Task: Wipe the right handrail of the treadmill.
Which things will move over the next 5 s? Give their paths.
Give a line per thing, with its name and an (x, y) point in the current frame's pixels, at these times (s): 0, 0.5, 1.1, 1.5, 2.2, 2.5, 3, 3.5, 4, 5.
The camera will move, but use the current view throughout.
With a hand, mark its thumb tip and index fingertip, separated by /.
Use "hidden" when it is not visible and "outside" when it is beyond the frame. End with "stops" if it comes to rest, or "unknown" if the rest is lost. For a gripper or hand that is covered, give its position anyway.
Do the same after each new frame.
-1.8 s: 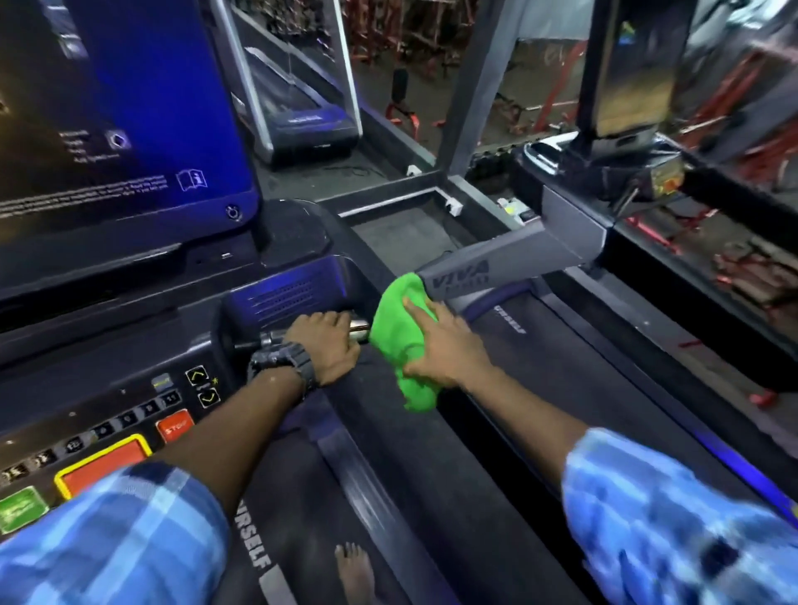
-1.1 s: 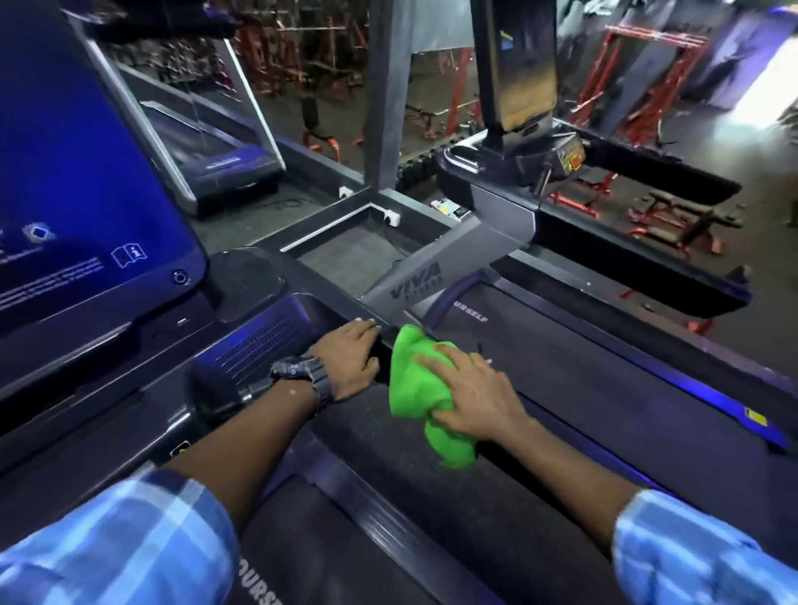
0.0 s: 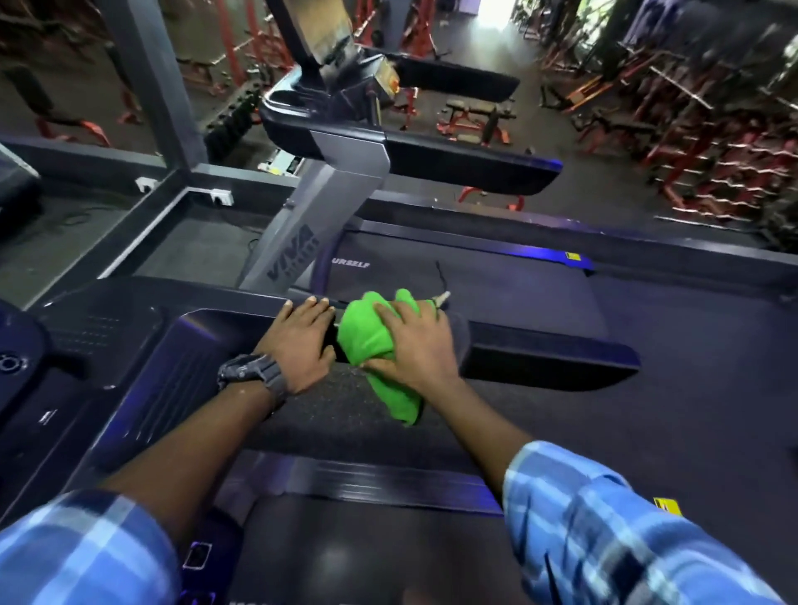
green and dark gray cleaning cloth: (384, 347) (424, 354) (462, 344) (539, 358) (521, 354) (472, 354) (406, 350) (384, 361) (443, 368) (539, 373)
left hand: (335, 345)/(332, 302) (390, 363)/(391, 311) (387, 367)/(390, 309) (459, 373)/(457, 318) (433, 366)/(433, 316) (352, 345)/(329, 296) (321, 352)/(322, 300) (305, 353)/(310, 302) (385, 369)/(387, 316) (464, 392)/(456, 332)
right hand: (366, 364)/(381, 309) (399, 341)/(425, 311) (451, 357)/(460, 327) (525, 323)/(545, 326) (518, 373)/(517, 336) (453, 312)/(475, 314) (389, 336)/(393, 304) (400, 364)/(385, 355) (458, 371)/(436, 358) (540, 386)/(526, 358)

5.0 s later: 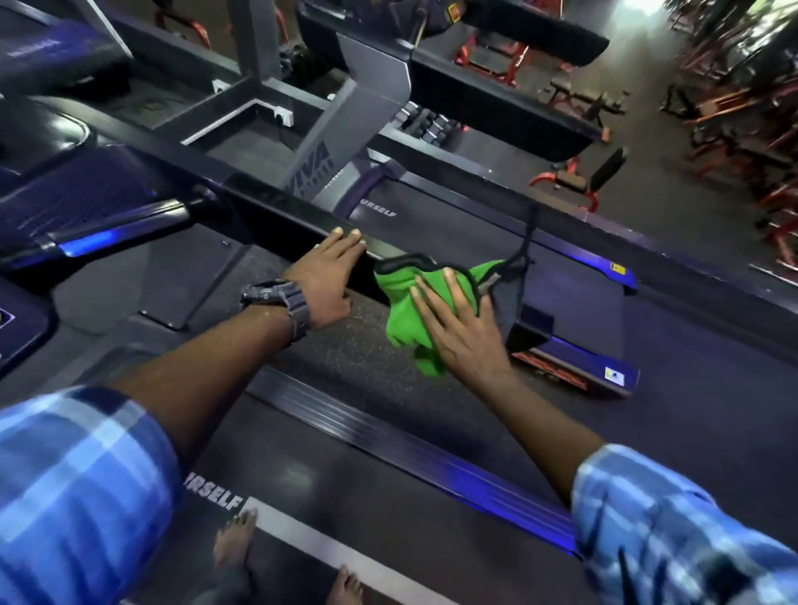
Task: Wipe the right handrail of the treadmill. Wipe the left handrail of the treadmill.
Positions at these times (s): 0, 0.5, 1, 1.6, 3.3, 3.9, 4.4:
green and dark gray cleaning cloth: (434, 304) (469, 319) (515, 324) (531, 311) (482, 316) (407, 265) (350, 234)
left hand: (347, 297)/(361, 236) (393, 309)/(401, 251) (460, 313)/(445, 269) (528, 312)/(484, 296) (504, 248)/(469, 266) (452, 214)/(407, 231) (432, 199)/(376, 222)
right hand: (434, 320)/(423, 283) (475, 321)/(460, 284) (537, 291)/(532, 288) (533, 291)/(511, 301) (474, 286)/(461, 297) (418, 237)/(372, 254) (355, 207)/(310, 210)

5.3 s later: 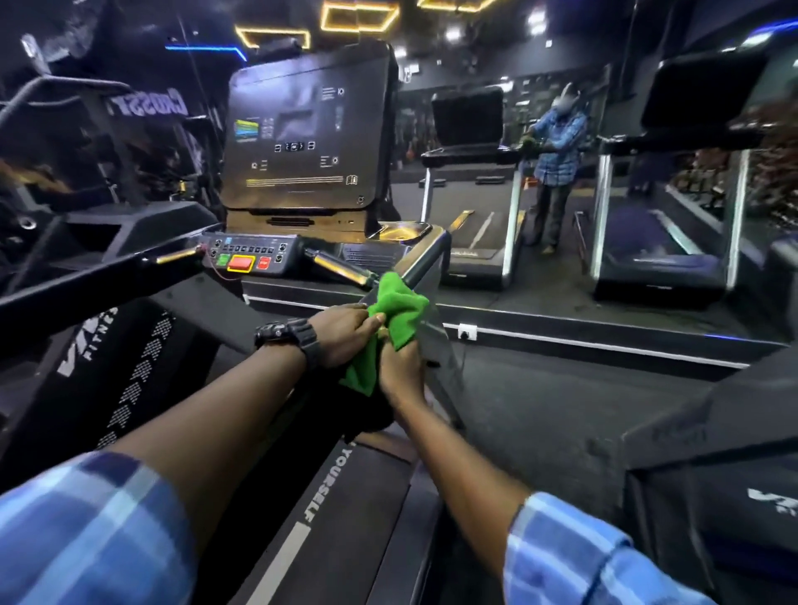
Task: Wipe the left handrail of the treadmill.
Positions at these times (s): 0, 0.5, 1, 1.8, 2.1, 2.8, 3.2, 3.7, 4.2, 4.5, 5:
green and dark gray cleaning cloth: (384, 334) (377, 350) (320, 432) (227, 545) outside hidden hidden hidden hidden hidden hidden
left hand: (381, 315)/(364, 334) (367, 318)/(369, 320) (241, 441)/(280, 417) (116, 567)/(182, 525) (165, 603)/(176, 579) unknown
right hand: (375, 328)/(377, 337) (378, 341)/(384, 350) (315, 419)/(327, 434) (224, 517)/(247, 513) outside/(246, 604) unknown

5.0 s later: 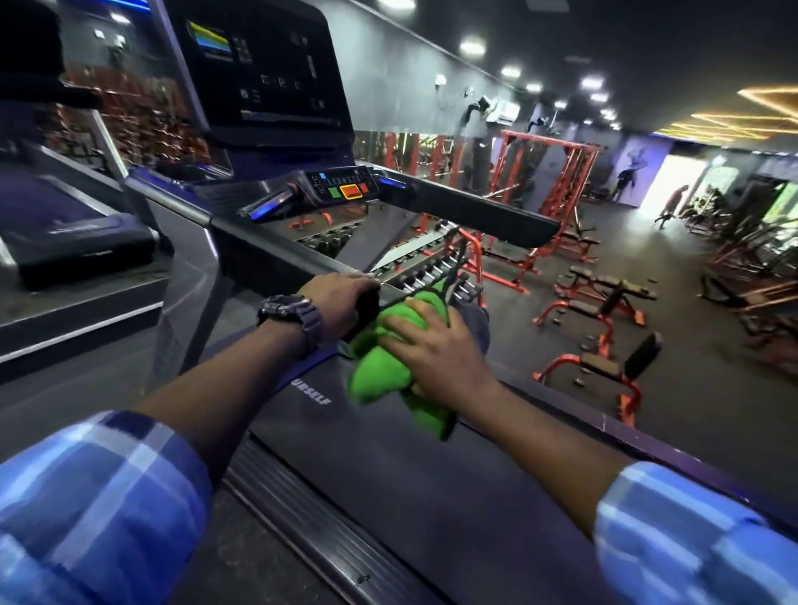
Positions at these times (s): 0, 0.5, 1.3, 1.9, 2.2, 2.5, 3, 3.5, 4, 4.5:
green and dark gray cleaning cloth: (405, 359) (428, 343) (472, 361) (423, 327) (422, 334) (368, 315) (337, 301) (316, 294) (299, 289) (286, 289)
left hand: (353, 309)/(381, 283) (398, 300)/(395, 296) (457, 321)/(432, 306) (412, 318)/(382, 305) (346, 298)/(355, 276) (323, 279)/(331, 268) (291, 274)/(309, 254) (266, 262)/(286, 250) (231, 253)/(255, 226) (219, 246)/(248, 221)
right hand: (412, 365)/(388, 340) (432, 319)/(437, 290) (456, 338)/(412, 361) (405, 314)/(397, 301) (398, 317)/(408, 300) (358, 326)/(358, 275) (337, 312)/(330, 265) (323, 309)/(311, 263) (312, 312)/(296, 253) (305, 309)/(275, 266)

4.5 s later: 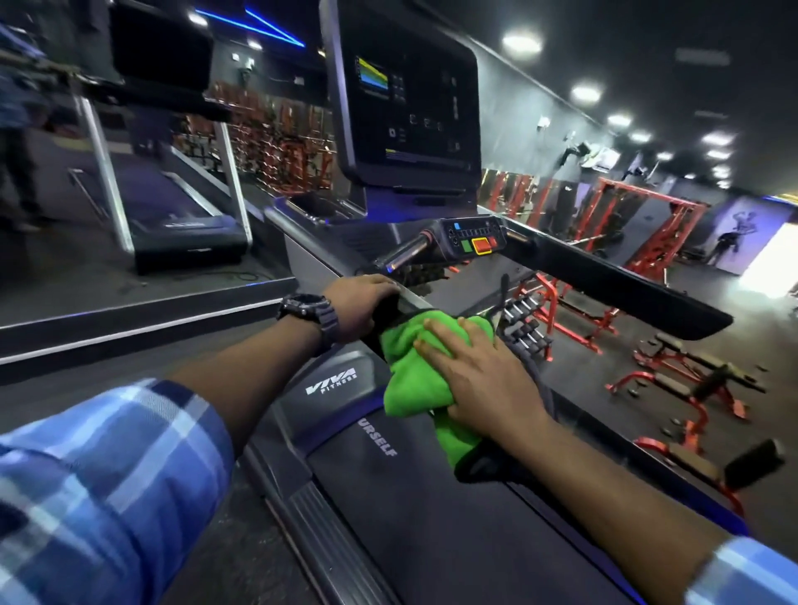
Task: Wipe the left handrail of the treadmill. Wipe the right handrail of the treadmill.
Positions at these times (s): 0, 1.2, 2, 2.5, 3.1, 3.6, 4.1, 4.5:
green and dark gray cleaning cloth: (436, 380) (376, 324) (493, 414) (656, 533) (708, 536) (633, 516) (653, 501) (516, 461)
left hand: (368, 313)/(401, 287) (348, 288)/(364, 263) (439, 356)/(438, 329) (522, 397)/(510, 387) (570, 399)/(536, 410) (582, 397)/(517, 369) (564, 390)/(516, 359) (542, 390)/(509, 359)
right hand: (457, 411)/(428, 349) (376, 334)/(368, 285) (502, 434)/(478, 355) (671, 542)/(630, 453) (710, 501)/(699, 522) (643, 470)/(594, 479) (656, 441)/(590, 477) (523, 412)/(468, 436)

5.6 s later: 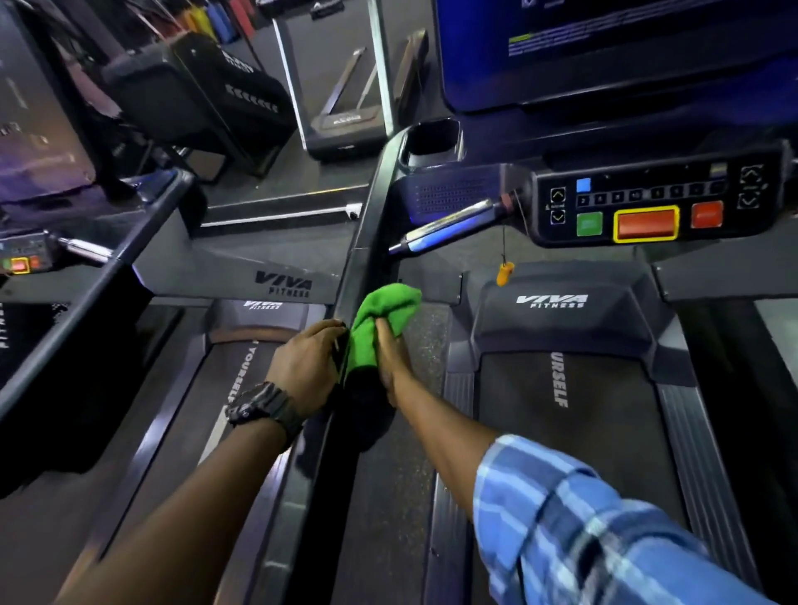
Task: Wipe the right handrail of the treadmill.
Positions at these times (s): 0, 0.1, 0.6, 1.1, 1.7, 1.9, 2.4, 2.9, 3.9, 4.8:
green and dark gray cleaning cloth: (370, 347) (366, 370) (368, 325) (366, 306) (365, 283) (392, 240) (440, 247) (433, 238) (422, 176) (427, 171)
left hand: (333, 352)/(348, 336) (331, 341)/(347, 332) (351, 283)/(362, 272) (345, 287)/(360, 274) (355, 275)/(352, 273) (357, 265)/(357, 264) (390, 253)/(382, 243) (394, 216)/(392, 204) (387, 159)/(391, 168) (392, 119)/(399, 141)
right hand: (369, 319)/(366, 329) (371, 338)/(360, 350) (376, 296)/(370, 308) unknown

